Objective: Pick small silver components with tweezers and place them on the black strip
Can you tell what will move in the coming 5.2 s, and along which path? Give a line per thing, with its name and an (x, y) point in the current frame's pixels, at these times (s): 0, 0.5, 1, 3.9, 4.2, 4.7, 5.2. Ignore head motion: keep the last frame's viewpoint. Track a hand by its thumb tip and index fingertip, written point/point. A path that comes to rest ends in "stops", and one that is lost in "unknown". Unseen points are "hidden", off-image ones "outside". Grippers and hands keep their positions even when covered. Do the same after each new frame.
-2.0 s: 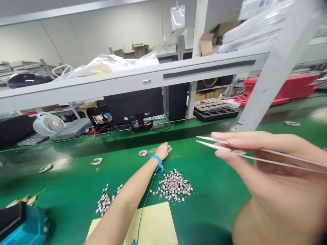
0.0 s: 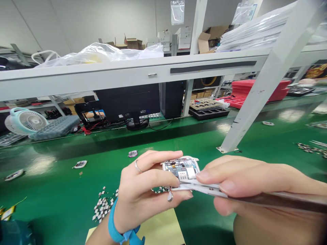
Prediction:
metal tweezers with yellow end: hidden hidden (244, 197) (200, 163) outside outside outside
white watch case with circuit board: (181, 171) (181, 173) (182, 174) (153, 148) stops
left hand: (191, 196)/(179, 187) (189, 190)/(176, 180) (192, 194)/(177, 178) (134, 198)/(140, 187) (135, 195)/(143, 187) (151, 212)/(157, 209) (153, 210)/(155, 206)

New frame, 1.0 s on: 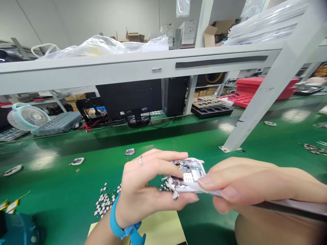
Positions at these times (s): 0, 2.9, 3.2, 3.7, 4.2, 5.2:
metal tweezers with yellow end: hidden (206, 163) outside outside outside (167, 198)
white watch case with circuit board: (186, 174) (155, 146) stops
left hand: (200, 196)/(183, 179) (135, 195)/(141, 184) (136, 193)/(144, 184) (152, 210)/(159, 207) (155, 208)/(156, 203) (152, 210)/(155, 195)

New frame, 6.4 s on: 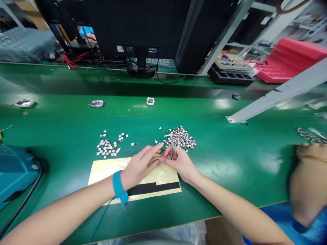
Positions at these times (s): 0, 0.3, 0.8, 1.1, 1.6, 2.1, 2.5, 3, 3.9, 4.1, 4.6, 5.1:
metal tweezers with yellow end: (172, 147) (188, 139) (148, 197) (149, 193) (154, 183) (173, 148) (169, 150) (171, 149) (154, 191) (155, 192) (155, 192) (174, 149)
small silver component: hidden hidden hidden hidden hidden hidden hidden hidden (148, 146) (154, 154) (155, 152) (155, 158)
left hand: (160, 160)/(162, 145) (137, 145)/(143, 139) (130, 143)/(134, 147) (126, 144)/(134, 145) (149, 153)/(153, 154) (154, 160)/(159, 155) (155, 160)/(157, 152) (156, 162)/(158, 156) (144, 143)/(147, 142) (150, 152)/(155, 153) (149, 153)/(155, 151) (156, 161)/(155, 157)
right hand: (160, 156)/(165, 157) (176, 146)/(180, 149) (158, 188)/(154, 186) (159, 184)/(159, 187) (159, 185)/(160, 182) (161, 158)/(160, 159) (158, 161)/(159, 162) (158, 161)/(165, 162) (166, 186)/(162, 187) (170, 185)/(165, 187) (170, 187)/(165, 188) (162, 159)/(163, 163)

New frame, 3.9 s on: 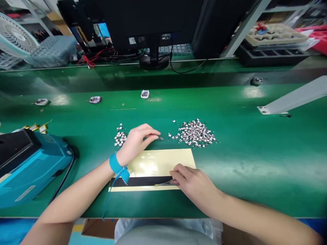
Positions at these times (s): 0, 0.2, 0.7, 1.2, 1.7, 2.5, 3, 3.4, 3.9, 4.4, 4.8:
metal tweezers with yellow end: (167, 182) (167, 184) (168, 183) (188, 142) (185, 148) (200, 133) (168, 186) (175, 169) (180, 148) (197, 134) (175, 171)
small silver component: (161, 138) (167, 146) (168, 145) (168, 151) (170, 156) hidden hidden hidden hidden hidden hidden
small silver component: hidden hidden hidden hidden hidden hidden hidden (165, 150) (168, 157) hidden hidden
left hand: (157, 136)/(160, 134) (163, 144)/(168, 146) (162, 145)/(168, 144) (169, 154)/(167, 150) (170, 158)/(169, 158) (167, 146)/(172, 141) (167, 146)/(171, 147) (165, 151)/(169, 148) (169, 159)/(171, 151) (154, 141)/(157, 137) (137, 131)/(137, 135)
right hand: (179, 179)/(174, 179) (183, 179)/(178, 180) (183, 180)/(178, 181) (175, 152)/(176, 156) (171, 158)/(173, 159) (184, 141)/(187, 143) (186, 180)/(179, 182) (178, 173)/(180, 175) (170, 161)/(173, 162) (182, 144)/(186, 144) (179, 175)/(175, 173)

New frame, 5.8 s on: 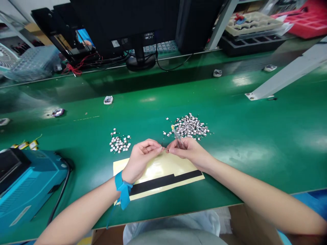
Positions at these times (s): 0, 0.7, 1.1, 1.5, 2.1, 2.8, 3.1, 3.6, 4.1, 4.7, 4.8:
metal tweezers with yellow end: (177, 137) (178, 143) (177, 142) (177, 137) (173, 177) (178, 143) (175, 145) (177, 138) (171, 178) (168, 182) (169, 177)
left hand: (162, 149)/(160, 148) (163, 158)/(160, 158) (163, 158)/(161, 159) (165, 155)/(164, 151) (153, 147)/(159, 144) (163, 152)/(164, 144) (163, 157)/(163, 148) (165, 156)/(165, 148) (129, 138)/(125, 138) (159, 148)/(163, 146) (160, 149)/(164, 145)
right hand: (169, 148)/(170, 152) (166, 157)/(168, 158) (166, 156)/(169, 157) (165, 152)/(171, 154) (180, 177)/(175, 172) (169, 154)/(171, 156) (165, 157)/(167, 158) (165, 154)/(175, 155) (181, 176)/(174, 175) (182, 176)/(177, 179) (177, 176)/(175, 176)

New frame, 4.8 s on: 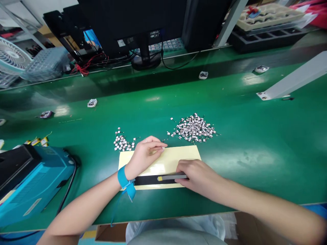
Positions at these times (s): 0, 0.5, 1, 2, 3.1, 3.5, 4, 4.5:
metal tweezers with yellow end: (173, 178) (180, 145) (179, 145) (167, 184) (181, 144) (180, 139) (180, 151) (171, 184)
small silver component: (163, 148) (167, 156) (168, 156) hidden hidden hidden hidden hidden
left hand: (164, 149)/(168, 146) (168, 157)/(171, 153) (167, 157)/(170, 151) (161, 146)/(166, 144) (167, 157)/(167, 152) (171, 160)/(168, 152) (134, 139)/(138, 137) (158, 145)/(164, 148)
right hand: (181, 178)/(179, 178) (169, 158)/(172, 160) (168, 159)/(173, 161) (185, 179)/(179, 180) (167, 158)/(172, 159) (168, 158)/(173, 157) (178, 157)/(179, 158) (185, 179)/(179, 180)

